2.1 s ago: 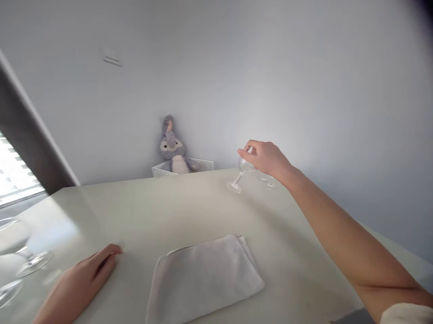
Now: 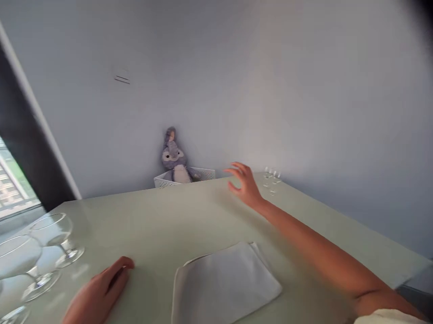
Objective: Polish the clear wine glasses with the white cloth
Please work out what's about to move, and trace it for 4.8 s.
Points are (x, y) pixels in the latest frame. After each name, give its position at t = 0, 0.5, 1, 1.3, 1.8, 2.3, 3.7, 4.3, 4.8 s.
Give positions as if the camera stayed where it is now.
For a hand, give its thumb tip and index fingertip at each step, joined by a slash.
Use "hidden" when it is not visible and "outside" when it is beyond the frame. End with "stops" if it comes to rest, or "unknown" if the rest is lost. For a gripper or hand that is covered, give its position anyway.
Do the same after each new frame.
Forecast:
clear wine glass: (275, 180) (279, 179) (265, 185) (214, 190) (108, 215) (85, 223) (91, 215) stops
clear wine glass: (267, 176) (267, 176) (267, 176) (267, 176) (267, 176) (267, 176) (254, 173) (135, 190) (104, 207)
right hand: (231, 181)/(227, 171) (277, 176)/(285, 172) (262, 181)/(265, 178) (210, 188)/(213, 180) (109, 205)/(112, 202) (83, 213)/(89, 210) (250, 173)/(255, 164) (132, 188)/(137, 177) (103, 197)/(106, 193)

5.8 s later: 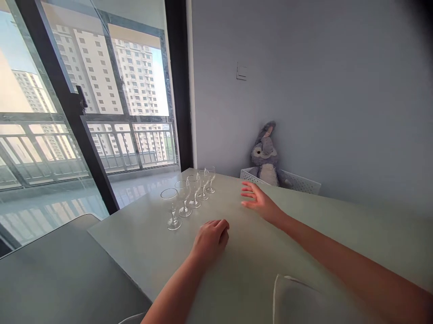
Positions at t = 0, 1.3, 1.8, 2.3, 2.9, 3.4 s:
clear wine glass: (170, 207) (201, 184) (309, 222) (359, 277) (373, 294) (370, 289)
white cloth: (304, 304) (296, 318) (424, 291) (388, 302) (392, 304) (390, 298)
left hand: (221, 229)/(227, 228) (230, 195)/(210, 173) (316, 241)/(310, 211) (323, 263)/(377, 265) (340, 285)/(388, 277) (338, 282)/(383, 274)
right hand: (242, 202)/(241, 184) outside outside outside outside/(420, 313) outside/(418, 298)

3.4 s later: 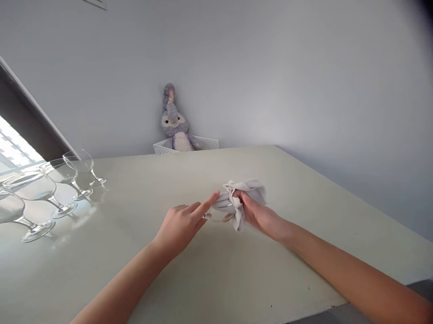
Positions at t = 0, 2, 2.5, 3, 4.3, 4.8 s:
clear wine glass: (219, 206) (216, 215) (220, 217) (222, 217) (222, 212) (213, 201)
white cloth: (237, 202) (223, 215) (236, 205) (237, 206) (232, 201) (231, 193)
left hand: (200, 215)/(216, 195) (199, 220)/(216, 200) (209, 229)/(219, 207) (213, 229)/(221, 206) (200, 216)/(218, 201) (196, 209)/(206, 190)
right hand: (244, 194)/(226, 200) (246, 190)/(221, 186) (244, 238)/(219, 197) (243, 211)/(221, 191) (229, 200)/(217, 190) (242, 193)/(236, 176)

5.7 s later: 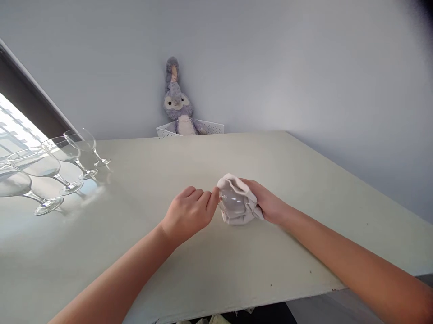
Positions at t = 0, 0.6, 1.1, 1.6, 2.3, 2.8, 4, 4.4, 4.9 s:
clear wine glass: (229, 201) (211, 185) (206, 188) (212, 184) (201, 160) (216, 160) (224, 168) (198, 164) (212, 170)
white cloth: (237, 200) (240, 201) (216, 207) (226, 174) (280, 168) (243, 186) (248, 210) (239, 200) (256, 206)
left hand: (213, 195)/(217, 193) (192, 189)/(194, 196) (184, 192)/(189, 204) (198, 186)/(194, 196) (204, 158)/(206, 149) (225, 174)/(217, 150) (225, 173)/(236, 166) (200, 162)/(213, 163) (219, 170)/(220, 163)
right hand: (235, 181)/(227, 195) (248, 182)/(237, 165) (216, 181)/(206, 179) (234, 183)/(221, 194) (288, 146)/(306, 167) (254, 165)/(238, 177) (239, 193)/(244, 207) (238, 207)/(232, 186) (251, 171)/(247, 183)

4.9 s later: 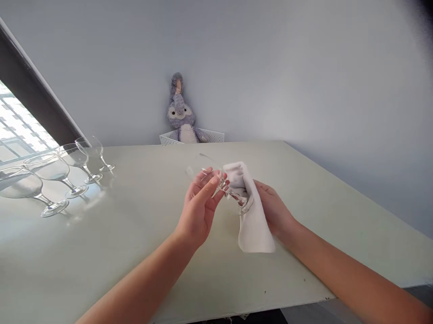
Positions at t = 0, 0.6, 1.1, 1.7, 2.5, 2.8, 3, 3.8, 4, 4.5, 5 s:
clear wine glass: (209, 177) (221, 182) (210, 176) (222, 175) (289, 147) (300, 140) (296, 140) (298, 145) stops
white cloth: (250, 212) (238, 235) (226, 231) (233, 237) (344, 240) (351, 251) (352, 245) (364, 238) (330, 233) (267, 228) (250, 224)
left hand: (216, 177)/(217, 171) (238, 196)/(220, 173) (230, 185)/(213, 170) (240, 184)/(222, 171) (298, 153)/(285, 142) (311, 145)/(296, 137) (306, 145)/(292, 137) (312, 172)/(315, 168) (316, 183)/(330, 199) (260, 188)/(260, 180) (25, 195)/outside
right hand: (246, 179)/(242, 190) (231, 193)/(227, 212) (225, 199)/(219, 205) (224, 199)/(224, 205) (350, 208)/(343, 226) (358, 217)/(352, 237) (359, 216)/(353, 236) (383, 215)/(358, 223) (350, 212)/(321, 204) (270, 194)/(254, 192) (251, 188)/(247, 194)

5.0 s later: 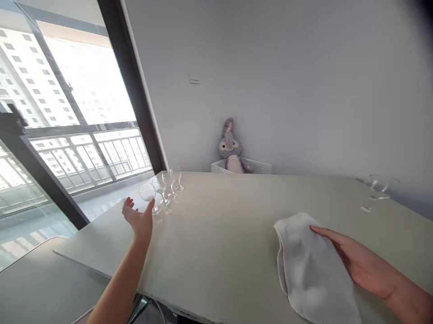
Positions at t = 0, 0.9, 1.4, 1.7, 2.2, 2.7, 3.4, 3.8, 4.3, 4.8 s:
clear wine glass: (150, 197) (227, 198) (267, 233) (269, 248) (273, 247) (268, 243) (277, 251) (267, 222) (267, 207) (264, 208)
white cloth: (314, 268) (329, 184) (288, 238) (282, 247) (285, 247) (287, 248) (289, 249) (313, 239) (290, 228) (290, 233)
left hand: (155, 199)/(131, 197) (231, 210)/(224, 189) (248, 229)/(265, 214) (262, 257)/(271, 228) (264, 255)/(272, 226) (262, 253)/(269, 223) (269, 260)/(279, 230) (272, 237)/(264, 210) (274, 209)/(276, 199) (268, 209)/(274, 205)
right hand: (312, 228)/(307, 234) (329, 203)/(323, 212) (290, 234)/(283, 241) (293, 280)/(276, 274) (305, 273)/(295, 273) unknown

